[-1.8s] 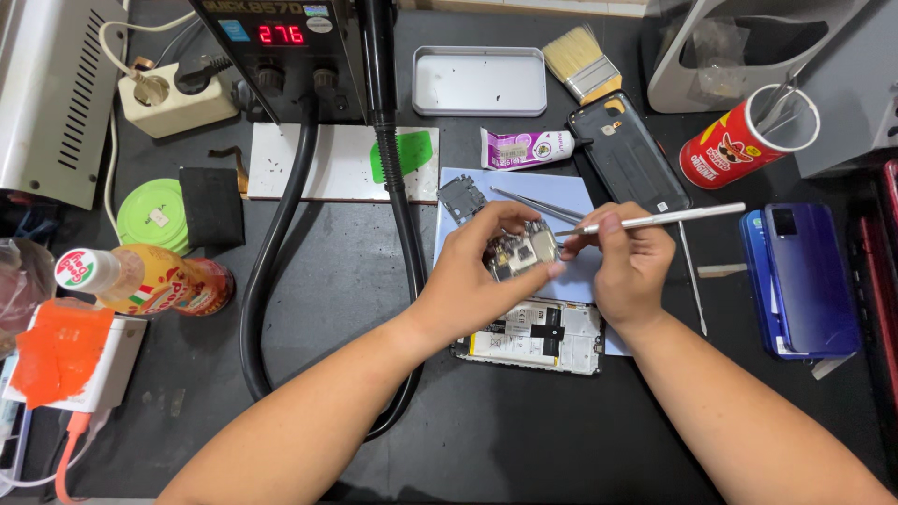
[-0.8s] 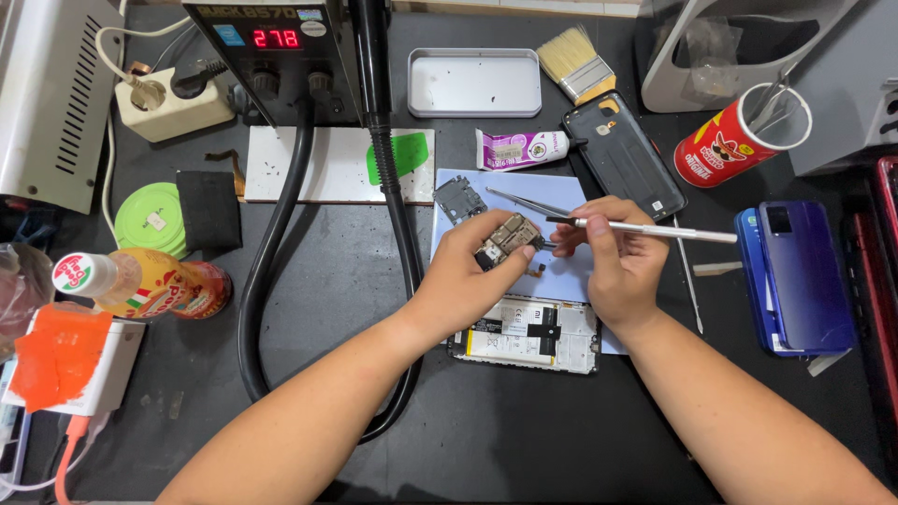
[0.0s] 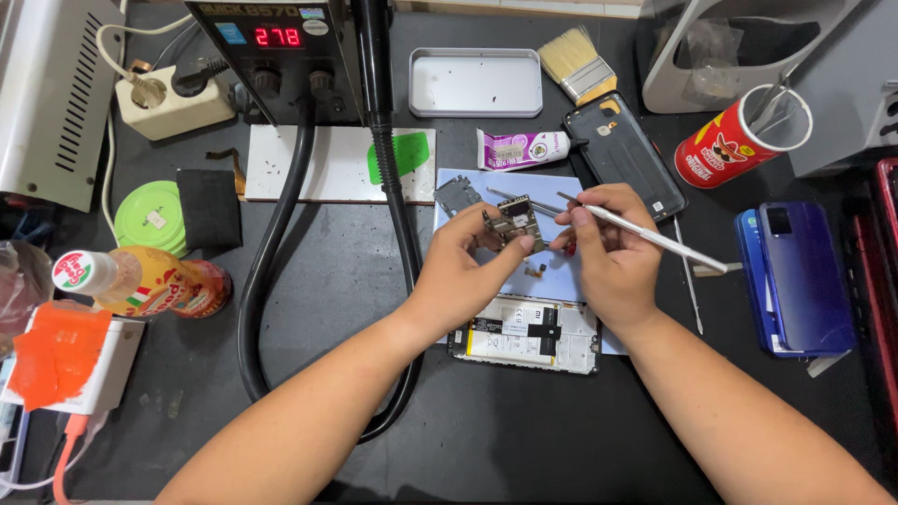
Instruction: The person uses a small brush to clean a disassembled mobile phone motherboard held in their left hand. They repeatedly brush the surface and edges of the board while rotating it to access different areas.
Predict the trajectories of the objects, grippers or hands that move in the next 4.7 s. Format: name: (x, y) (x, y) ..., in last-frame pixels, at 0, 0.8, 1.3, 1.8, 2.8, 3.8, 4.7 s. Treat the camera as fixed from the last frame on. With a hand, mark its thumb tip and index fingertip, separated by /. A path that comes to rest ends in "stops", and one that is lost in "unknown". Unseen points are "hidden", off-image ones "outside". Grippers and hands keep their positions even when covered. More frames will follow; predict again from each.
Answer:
silver-handled precision knife tool: (644, 233) (643, 231) (641, 238) (641, 241) (634, 219) (648, 254) (646, 250)
right hand: (577, 213)/(580, 201) (567, 227)/(576, 217) (566, 230)/(576, 220) (562, 231)/(573, 222) (562, 224)/(571, 222) (569, 237)/(584, 229) (564, 235)/(577, 230)

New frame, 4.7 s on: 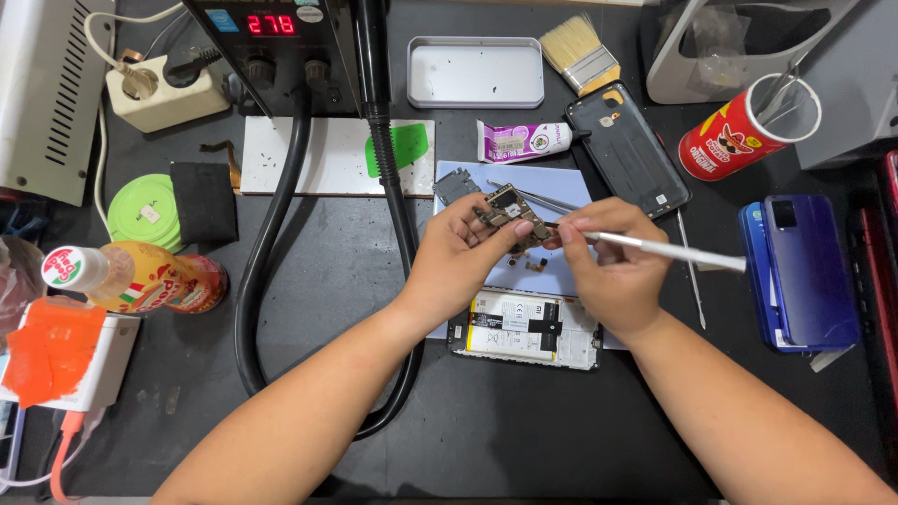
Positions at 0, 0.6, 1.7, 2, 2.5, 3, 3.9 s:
silver-handled precision knife tool: (650, 245) (651, 241) (649, 259) (643, 227) (641, 223) (651, 248) (653, 230)
left hand: (521, 229)/(516, 221) (521, 229)/(515, 219) (520, 228)/(510, 223) (520, 228)/(508, 223) (520, 229)/(508, 224) (521, 228)/(511, 222) (534, 244)/(531, 228)

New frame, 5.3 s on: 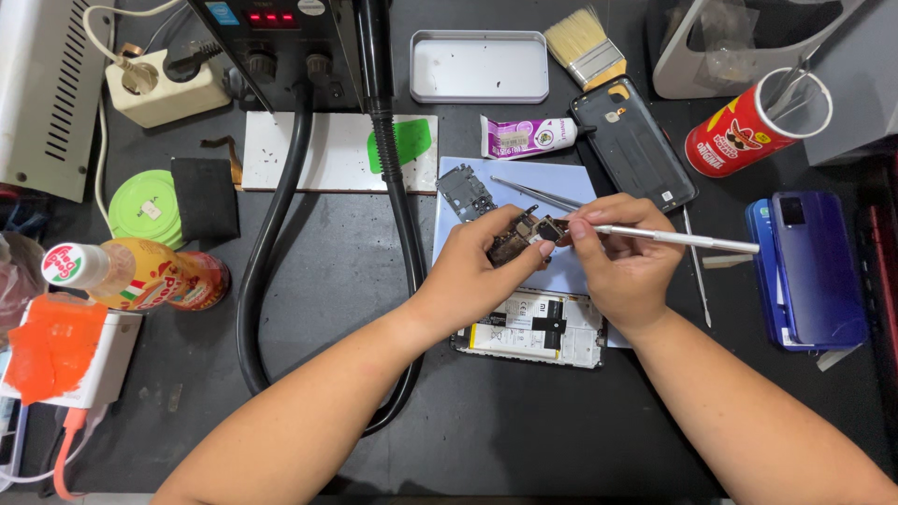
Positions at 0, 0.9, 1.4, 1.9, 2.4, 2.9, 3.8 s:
silver-handled precision knife tool: (662, 236) (650, 222) (644, 223) (634, 239) (632, 216) (635, 214) (637, 243)
left hand: (549, 250)/(540, 241) (551, 253)/(534, 239) (547, 259)/(528, 247) (543, 253)/(524, 247) (547, 250)/(522, 244) (550, 254)/(523, 246) (551, 263)/(519, 256)
right hand: (577, 225)/(593, 218) (564, 223)/(577, 221) (557, 228)/(571, 224) (551, 229)/(565, 228) (551, 219)/(565, 217) (560, 214)/(564, 218) (591, 206)/(570, 225)

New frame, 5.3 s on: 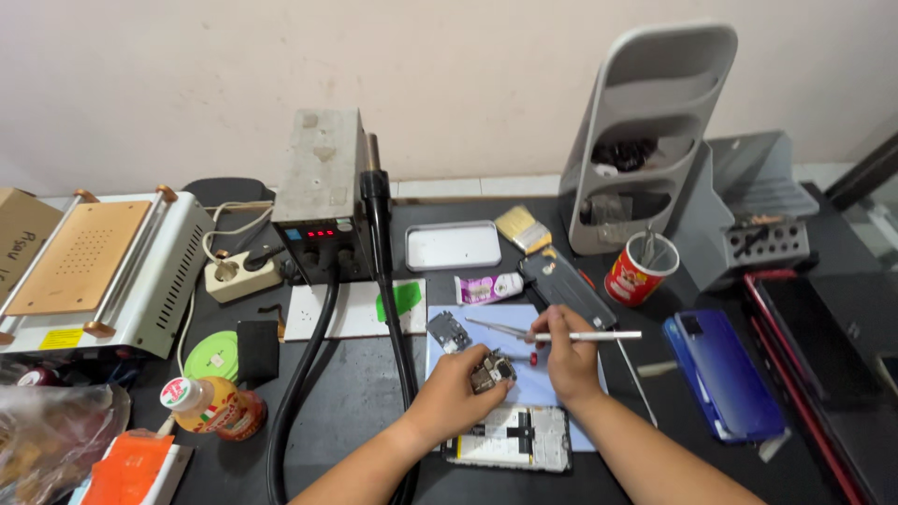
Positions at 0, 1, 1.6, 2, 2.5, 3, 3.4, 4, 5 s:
phone motherboard: (491, 372) (488, 369) (485, 367) (483, 370) (485, 366) (483, 368) (484, 373) (483, 372) (459, 377)
silver-handled precision knife tool: (581, 335) (585, 340) (593, 343) (583, 341) (585, 337) (582, 340) (585, 342) (613, 379) (599, 356)
left hand: (511, 384)/(493, 372) (507, 382)/(489, 370) (506, 379)/(485, 370) (504, 377)/(484, 369) (503, 378)/(485, 367) (507, 379)/(484, 372) (507, 387)/(493, 367) (507, 387)/(486, 359) (474, 386)/(457, 355)
right hand: (552, 310)/(535, 332) (555, 315)/(537, 335) (559, 314)/(545, 337) (550, 311)/(546, 337) (549, 308)/(543, 333) (551, 311)/(546, 335) (554, 313)/(548, 336) (580, 346)/(564, 366) (555, 357)/(547, 353)

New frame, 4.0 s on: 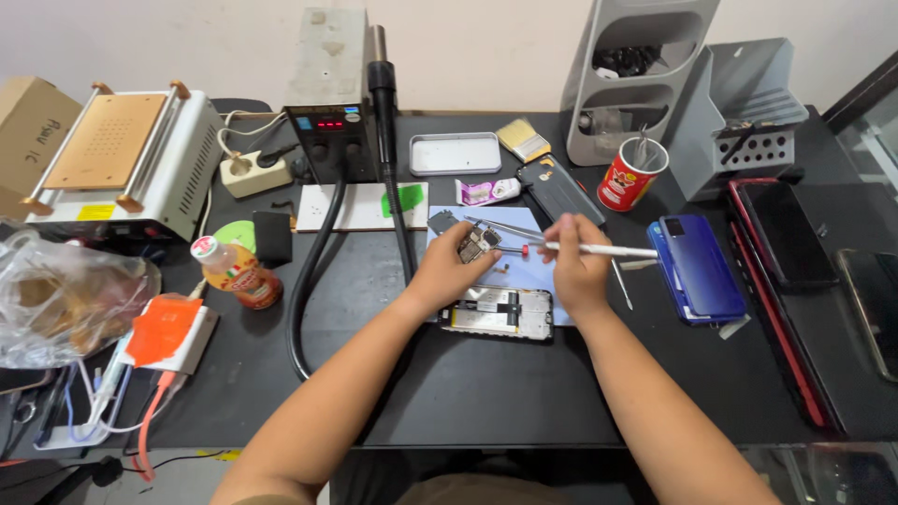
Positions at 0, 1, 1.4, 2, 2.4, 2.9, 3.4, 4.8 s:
phone motherboard: (477, 244) (455, 246) (458, 231) (469, 241) (463, 244) (464, 241) (459, 239) (485, 244)
silver-handled precision knife tool: (593, 248) (583, 227) (585, 222) (574, 223) (579, 229) (581, 232) (584, 227) (568, 230)
left hand: (498, 256)/(481, 235) (468, 252)/(454, 228) (481, 248)/(458, 208) (484, 254)/(469, 222) (479, 256)/(469, 222) (476, 253)/(466, 218) (477, 252)/(453, 217) (488, 262)/(480, 231)
right hand: (567, 218)/(551, 240) (543, 228)/(537, 227) (545, 228)/(544, 222) (533, 233)/(535, 223) (532, 237)/(538, 227) (532, 233)/(543, 222) (546, 231)/(551, 224) (520, 238)/(523, 237)

